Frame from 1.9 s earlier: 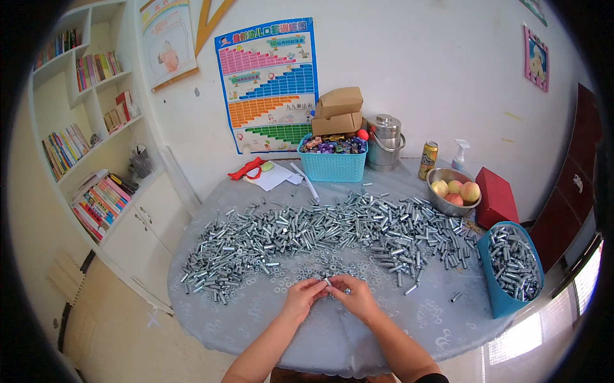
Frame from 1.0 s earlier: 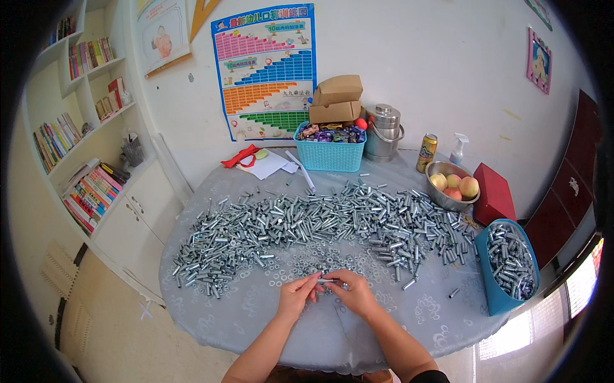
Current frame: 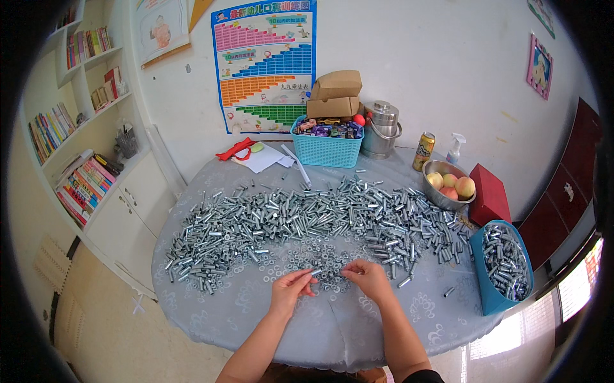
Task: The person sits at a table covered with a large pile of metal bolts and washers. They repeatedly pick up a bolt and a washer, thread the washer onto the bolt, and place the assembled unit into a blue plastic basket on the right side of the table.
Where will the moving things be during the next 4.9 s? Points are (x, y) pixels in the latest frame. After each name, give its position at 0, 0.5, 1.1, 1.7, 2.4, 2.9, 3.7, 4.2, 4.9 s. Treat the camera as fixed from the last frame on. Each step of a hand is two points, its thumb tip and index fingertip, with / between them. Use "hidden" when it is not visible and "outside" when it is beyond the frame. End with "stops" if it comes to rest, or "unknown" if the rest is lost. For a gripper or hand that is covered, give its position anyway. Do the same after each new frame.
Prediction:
metal washer: (342, 273) (328, 275) hidden hidden hidden hidden hidden hidden hidden
metal nut: hidden hidden hidden (358, 269) (339, 276) (329, 278) (334, 276) (332, 275) (329, 278)
right hand: (345, 275)/(347, 271) (333, 275)/(330, 270) (370, 256)/(370, 250) (357, 273)/(361, 267) (340, 277)/(343, 275) (333, 278)/(331, 274) (338, 278)/(339, 271) (337, 271)/(333, 275) (332, 275)/(329, 272)

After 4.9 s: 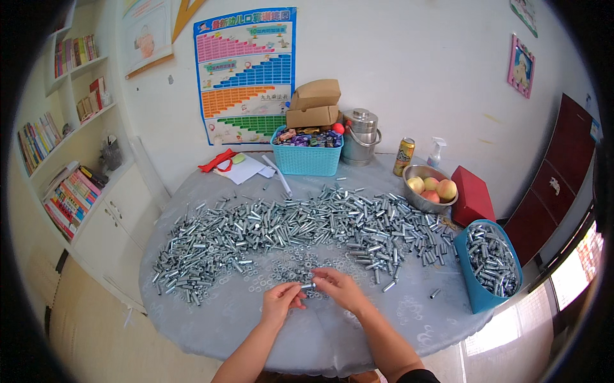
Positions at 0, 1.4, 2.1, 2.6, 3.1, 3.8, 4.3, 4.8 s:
metal bolt: hidden hidden (291, 274) (309, 283) (317, 270) (325, 268) (319, 273) (308, 283)
metal sleeve: hidden hidden (284, 277) (297, 281) (301, 276) (292, 273) (297, 278) (304, 282)
left hand: (297, 287)/(302, 285) (274, 246)/(272, 241) (292, 275)/(292, 270) (303, 286)/(299, 277) (306, 294)/(299, 274) (296, 287)/(288, 267) (297, 287)/(293, 273) (309, 295)/(305, 279)
right hand: (317, 282)/(313, 279) (348, 263)/(347, 257) (321, 278)/(320, 265) (310, 288)/(307, 279) (320, 275)/(319, 269) (323, 276)/(328, 259) (318, 280)/(322, 265) (313, 284)/(313, 278)

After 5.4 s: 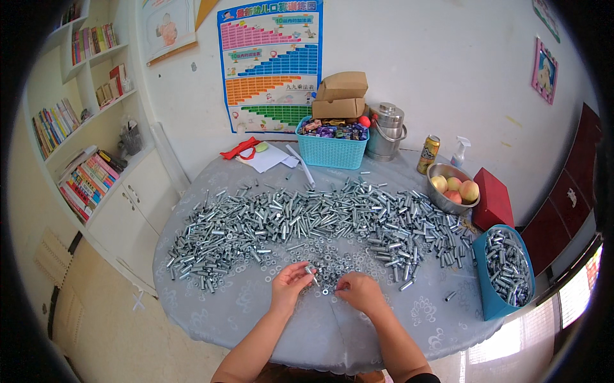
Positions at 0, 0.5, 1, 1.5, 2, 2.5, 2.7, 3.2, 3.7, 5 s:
metal sleeve: (310, 272) (316, 276) (319, 276) (320, 277) (322, 275) (312, 275) (311, 275) (322, 278) (316, 277) (316, 273)
metal washer: (336, 291) (327, 279) (328, 275) (330, 275) (331, 271) hidden hidden hidden hidden hidden
metal nut: hidden hidden hidden hidden hidden hidden hidden hidden (330, 292) (327, 270)
left hand: (311, 277)/(308, 264) (307, 274)/(308, 270) (308, 276)/(311, 274) (308, 276)/(312, 276) (310, 277)/(314, 276) (304, 273)/(308, 271) (304, 274)/(308, 272) (311, 278)/(315, 277) (306, 275)/(311, 275) (306, 274)/(308, 273)
right hand: (338, 293)/(342, 285) (330, 283)/(331, 277) (334, 276)/(332, 271) (334, 275)/(332, 270) (332, 277)/(333, 268) (339, 285)/(341, 281) (337, 279)/(339, 275) (338, 272)/(335, 268) (330, 296)/(331, 288) (339, 272)/(334, 279)

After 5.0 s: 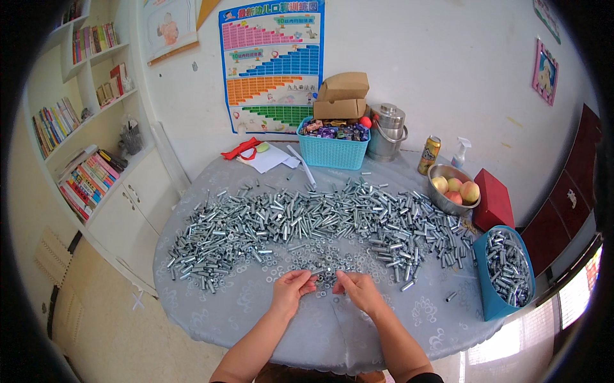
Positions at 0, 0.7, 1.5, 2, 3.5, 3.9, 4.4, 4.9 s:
metal bolt: hidden hidden hidden (282, 231) (340, 262) (325, 277) (328, 272) (337, 276)
metal sleeve: hidden hidden hidden hidden (324, 270) (311, 262) (325, 271) (336, 277)
left hand: (308, 274)/(310, 273) (312, 276)/(313, 274) (305, 269)/(308, 267) (285, 236)/(281, 234) (323, 273)/(321, 265) (307, 266)/(310, 263) (326, 276)/(325, 269) (334, 281)/(332, 275)
right hand: (341, 272)/(336, 280) (341, 274)/(336, 269) (396, 247)/(407, 235) (369, 254)/(366, 251) (338, 272)/(336, 265) (330, 286)/(331, 279) (334, 277)/(333, 263) (346, 267)/(337, 266)

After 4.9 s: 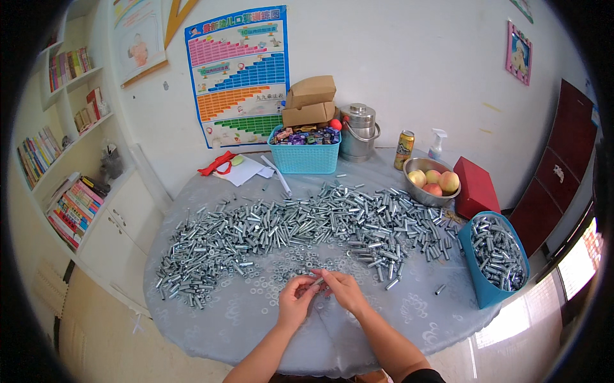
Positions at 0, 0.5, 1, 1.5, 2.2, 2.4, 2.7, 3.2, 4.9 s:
metal washer: hidden (354, 277) (334, 271) (326, 275) (324, 276) (326, 275) hidden hidden hidden
metal nut: hidden hidden hidden hidden hidden hidden (347, 282) (338, 274) (330, 280)
right hand: (325, 272)/(316, 272) (355, 278)/(359, 272) (336, 271)/(336, 268) (329, 275)/(328, 271) (326, 276)/(322, 273) (330, 272)/(327, 269) (349, 281)/(353, 276) (340, 277)/(343, 273) (332, 273)/(335, 280)

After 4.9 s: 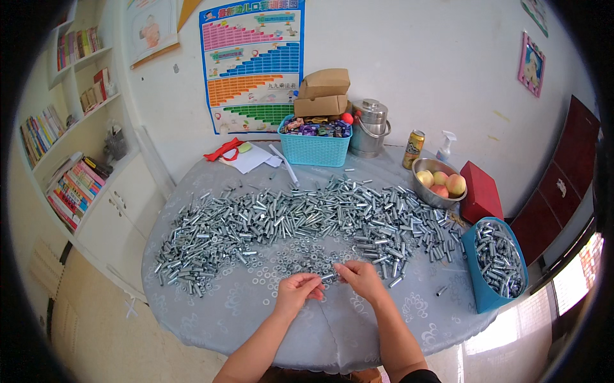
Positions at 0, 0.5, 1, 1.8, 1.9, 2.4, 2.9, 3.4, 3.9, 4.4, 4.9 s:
metal bolt: hidden hidden hidden hidden hidden hidden hidden (307, 265) (323, 271) (334, 267) (337, 264)
metal sleeve: hidden hidden hidden hidden hidden hidden hidden (293, 264) (300, 270) (313, 275) (316, 275)
left hand: (316, 279)/(319, 277) (308, 273)/(312, 274) (308, 273)/(312, 274) (310, 272)/(314, 268) (308, 270)/(312, 266) (242, 260)/(247, 256) (241, 239)/(242, 237) (291, 258)/(292, 255) (305, 272)/(307, 265) (316, 279)/(318, 276) (318, 280)/(317, 273)
right hand: (338, 267)/(340, 275) (340, 262)/(332, 269) (342, 260)/(333, 265) (388, 240)/(396, 228) (387, 241)/(394, 229) (362, 248)/(358, 242) (352, 253)/(349, 247) (323, 272)/(318, 265) (327, 272)/(327, 267) (335, 269)/(337, 266) (340, 264)/(337, 263)

